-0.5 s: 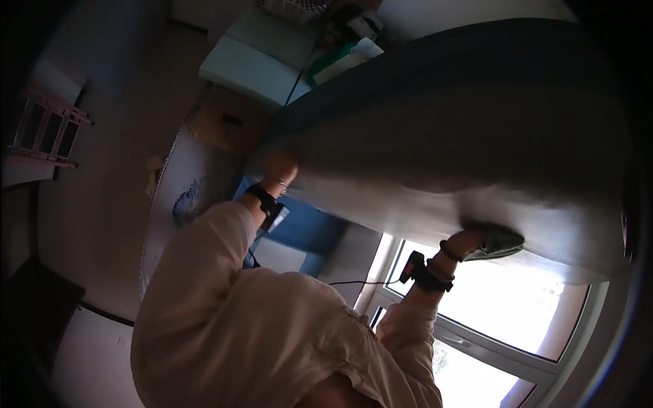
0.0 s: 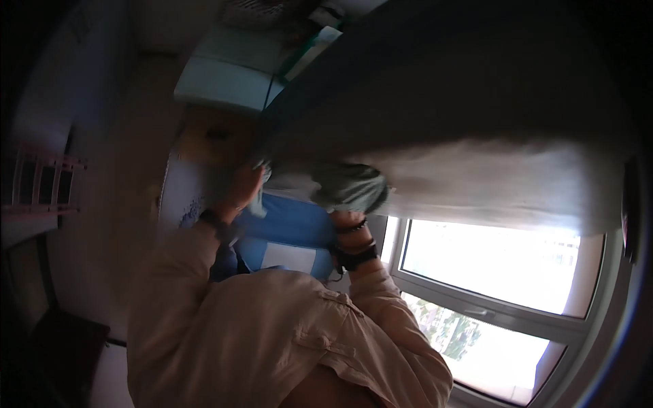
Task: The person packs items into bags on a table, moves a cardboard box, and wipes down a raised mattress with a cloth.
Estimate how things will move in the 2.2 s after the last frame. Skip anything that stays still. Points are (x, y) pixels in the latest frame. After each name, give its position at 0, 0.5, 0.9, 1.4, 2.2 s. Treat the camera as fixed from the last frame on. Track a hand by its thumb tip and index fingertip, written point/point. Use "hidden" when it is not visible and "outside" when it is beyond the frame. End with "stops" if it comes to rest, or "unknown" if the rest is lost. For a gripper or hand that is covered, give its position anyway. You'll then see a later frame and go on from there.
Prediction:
large grey and blue mattress: (449, 122) (496, 182) (468, 146) (466, 131) (450, 110)
crumpled green cleaning cloth: (351, 188) (365, 199) (484, 221) (486, 229) (425, 217)
small pale green cloth: (260, 189) (388, 128) (394, 142) (377, 141) hidden
left hand: (262, 167)/(265, 160) (400, 145)/(401, 105) (421, 151)/(402, 103) (414, 143)/(382, 91) (398, 122)/(336, 83)
right hand: (327, 188)/(343, 166) (335, 204)/(357, 188) (482, 211)/(482, 208) (481, 222)/(485, 221) (434, 212)/(430, 212)

